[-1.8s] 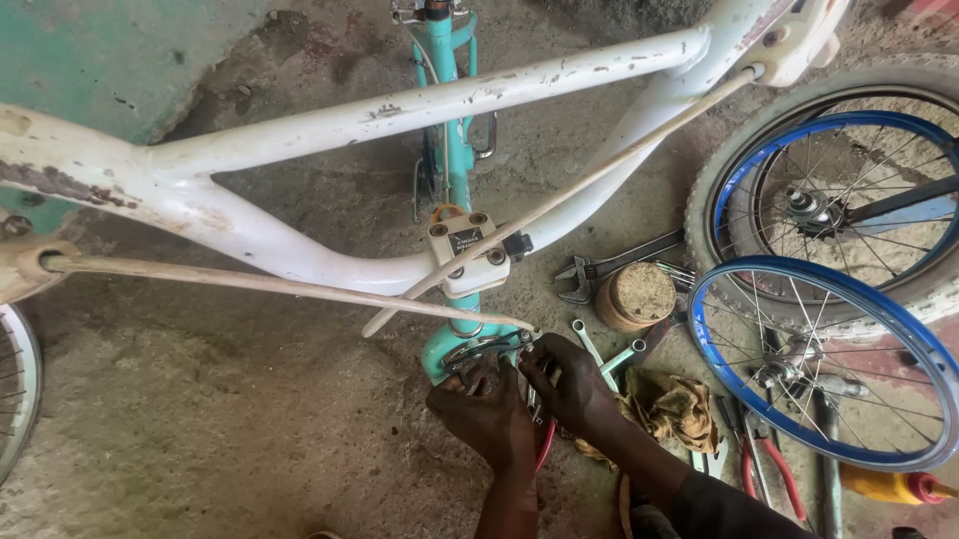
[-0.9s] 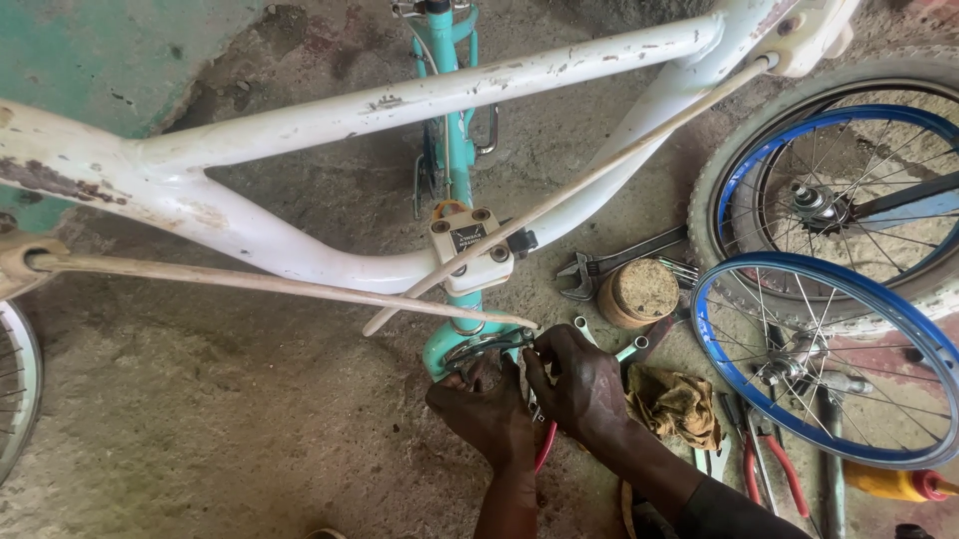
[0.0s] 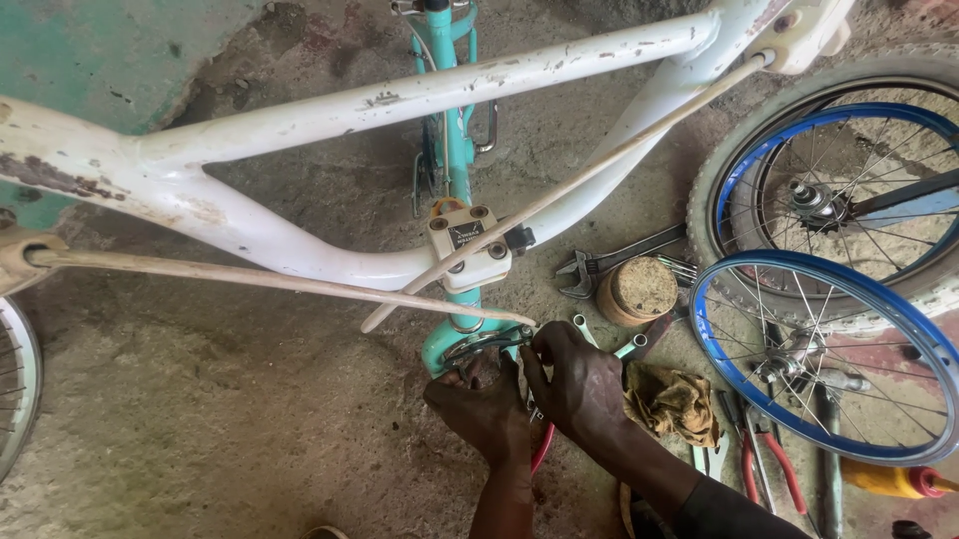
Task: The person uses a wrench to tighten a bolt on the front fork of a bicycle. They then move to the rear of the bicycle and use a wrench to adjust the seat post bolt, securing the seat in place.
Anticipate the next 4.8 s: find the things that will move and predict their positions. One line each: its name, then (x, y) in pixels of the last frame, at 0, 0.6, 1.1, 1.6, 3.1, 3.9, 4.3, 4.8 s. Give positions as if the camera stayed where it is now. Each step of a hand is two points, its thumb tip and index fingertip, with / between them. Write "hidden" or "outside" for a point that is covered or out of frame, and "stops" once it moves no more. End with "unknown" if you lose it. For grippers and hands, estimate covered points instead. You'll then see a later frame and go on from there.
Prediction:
turquoise bicycle frame with white handlebars: (468, 240) (465, 239) (470, 241) (470, 242) (445, 242) (476, 239) stops
small silver combination wrench: hidden hidden hidden hidden (533, 358) (616, 329) (574, 324) (554, 328)
right hand: (531, 352)/(545, 357) (532, 346)/(543, 366) (520, 354)/(547, 351) (528, 354)/(541, 359) (536, 385)/(523, 373) (630, 328)/(609, 328) (604, 308)/(580, 315) (561, 322)/(555, 324)

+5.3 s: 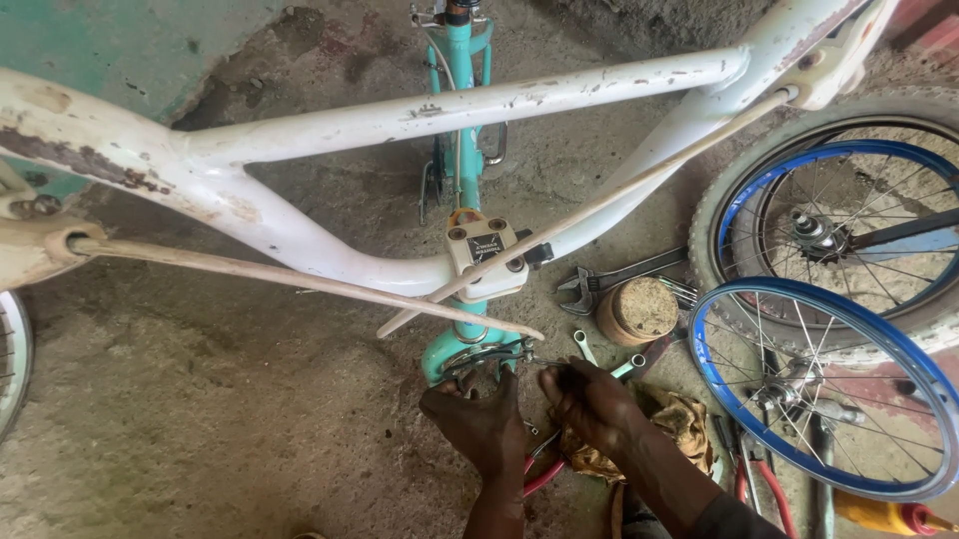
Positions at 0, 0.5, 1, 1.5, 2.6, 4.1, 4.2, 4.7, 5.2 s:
small silver combination wrench: (554, 365) (581, 340) (579, 335) (567, 348) (568, 338) (571, 341) (576, 344) (579, 356) (549, 363)
right hand: (574, 359)/(560, 367) (605, 330)/(585, 341) (605, 315)/(583, 328) (593, 333)/(586, 332) (581, 326)/(568, 339) (609, 318)/(587, 330) (613, 326)/(588, 338) (574, 354)/(557, 365) (541, 362)/(567, 370)

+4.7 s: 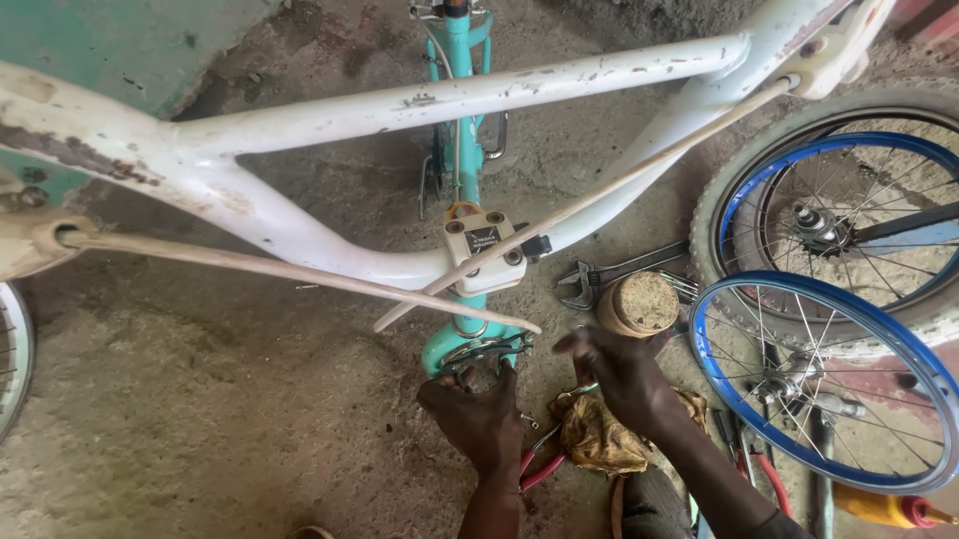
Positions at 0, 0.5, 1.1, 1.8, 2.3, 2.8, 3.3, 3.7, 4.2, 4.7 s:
turquoise bicycle frame with white handlebars: (482, 246) (491, 242) (477, 246) (480, 243) (474, 248) (470, 244) (464, 246) stops
small silver combination wrench: (584, 347) (554, 354) (544, 351) (543, 348) (541, 350) (538, 349) (537, 349) (541, 346) (527, 353) (549, 410)
left hand: (509, 360)/(452, 371) (513, 363)/(456, 373) (496, 361)/(449, 378) (495, 322)/(395, 287) (502, 297)/(451, 283) (498, 293)/(442, 265) (493, 298)/(440, 268) (496, 295)/(442, 268) (495, 297)/(443, 268) (491, 285)/(433, 258)
right hand: (579, 346)/(562, 357) (546, 354)/(572, 361) (538, 357)/(554, 356) (534, 358)/(554, 354) (532, 356)/(559, 362) (540, 357)/(533, 371) (533, 355)/(556, 355) (531, 351)/(544, 356) (527, 359)/(523, 376) (554, 418)/(550, 403)

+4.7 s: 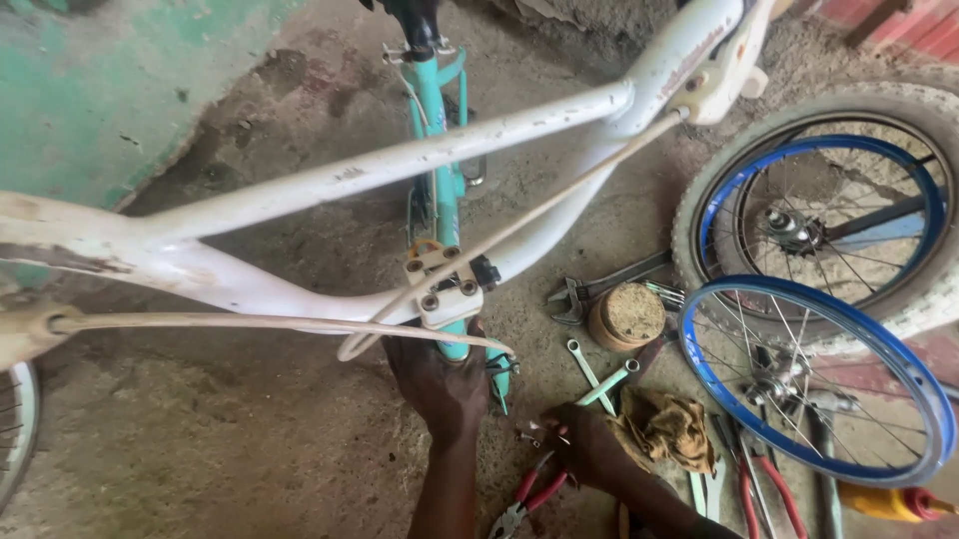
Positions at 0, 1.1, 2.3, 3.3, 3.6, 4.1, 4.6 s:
turquoise bicycle frame with white handlebars: (444, 284) (449, 246) (463, 248) (459, 280) (451, 286) (446, 289) (453, 270)
small silver combination wrench: (548, 431) outside stops
left hand: (474, 317)/(415, 296) (444, 444)/(406, 415) (138, 338)/outside (92, 311)/outside (47, 321)/outside outside (113, 315)/outside
right hand: (550, 439)/(546, 424) (308, 410)/(297, 163) (409, 271)/(417, 175) (101, 418)/(176, 288) (120, 485)/(128, 334) (104, 535)/(115, 307) outside/(151, 319)

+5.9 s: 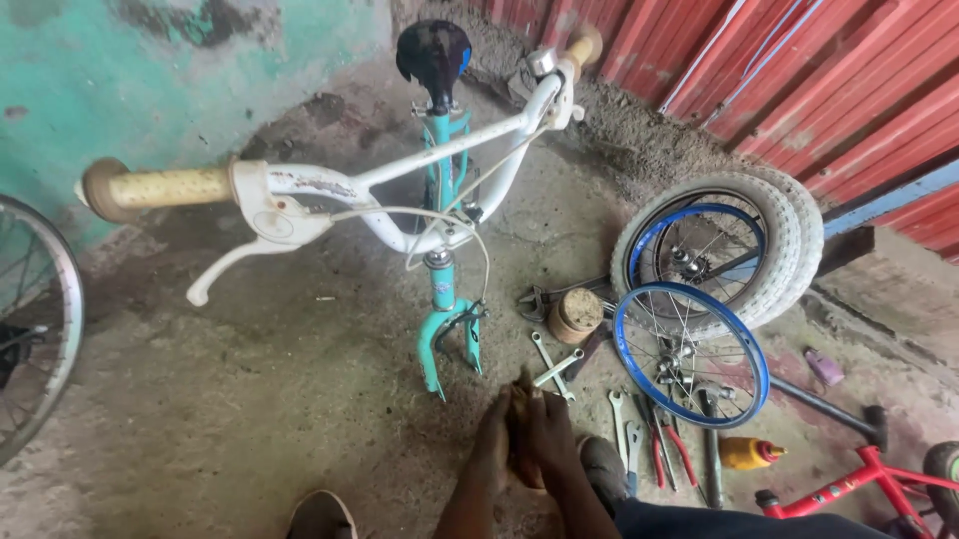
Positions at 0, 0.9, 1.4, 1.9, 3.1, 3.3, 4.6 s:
dirty brown rag: (523, 419) (529, 402) (524, 445) (469, 387) (663, 460) stops
left hand: (502, 389)/(533, 391) (459, 399)/(472, 405) (530, 430)/(539, 424) (461, 392)/(453, 386) (456, 409)/(467, 411) (455, 411)/(468, 415) (340, 174)/(370, 203)
right hand: (537, 399)/(525, 417) (480, 398)/(491, 369) (551, 388)/(533, 400) (480, 387)/(463, 369) (576, 403)/(586, 413) (540, 404)/(543, 414) (424, 165)/(425, 145)

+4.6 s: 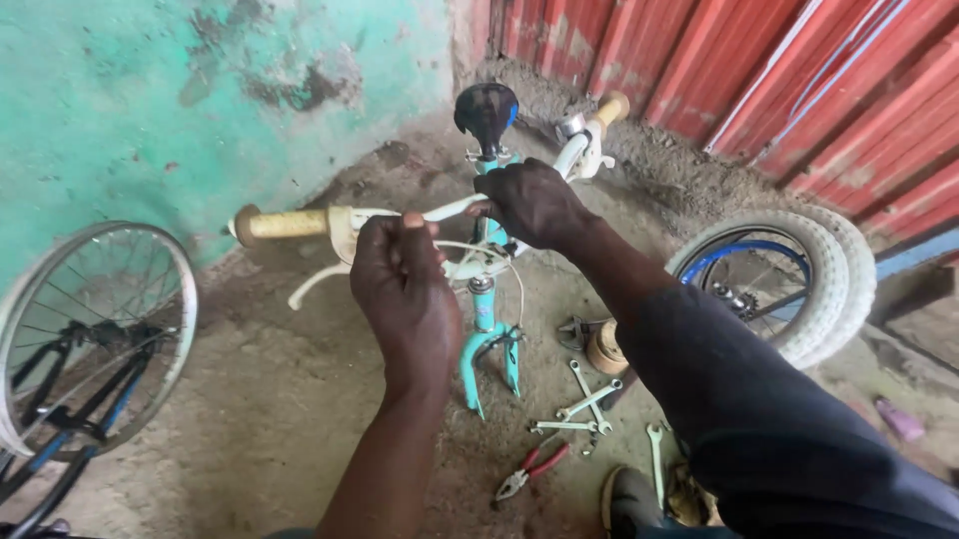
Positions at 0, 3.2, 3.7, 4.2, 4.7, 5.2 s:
turquoise bicycle frame with white handlebars: (482, 266) (497, 287) (445, 267) (419, 271) (417, 273) (411, 274)
thin metal hex key: hidden outside (515, 281) (419, 235) (405, 228) (395, 230)
left hand: (406, 218)/(426, 240) (506, 188)/(480, 219) (365, 151)/(361, 158) (354, 129)/(353, 163) (363, 121)/(361, 167) (358, 121)/(362, 166)
right hand: (472, 209)/(474, 191) outside (539, 303)/(523, 286) (438, 241)/(434, 242) (433, 224)/(424, 231) (422, 226)/(421, 236)

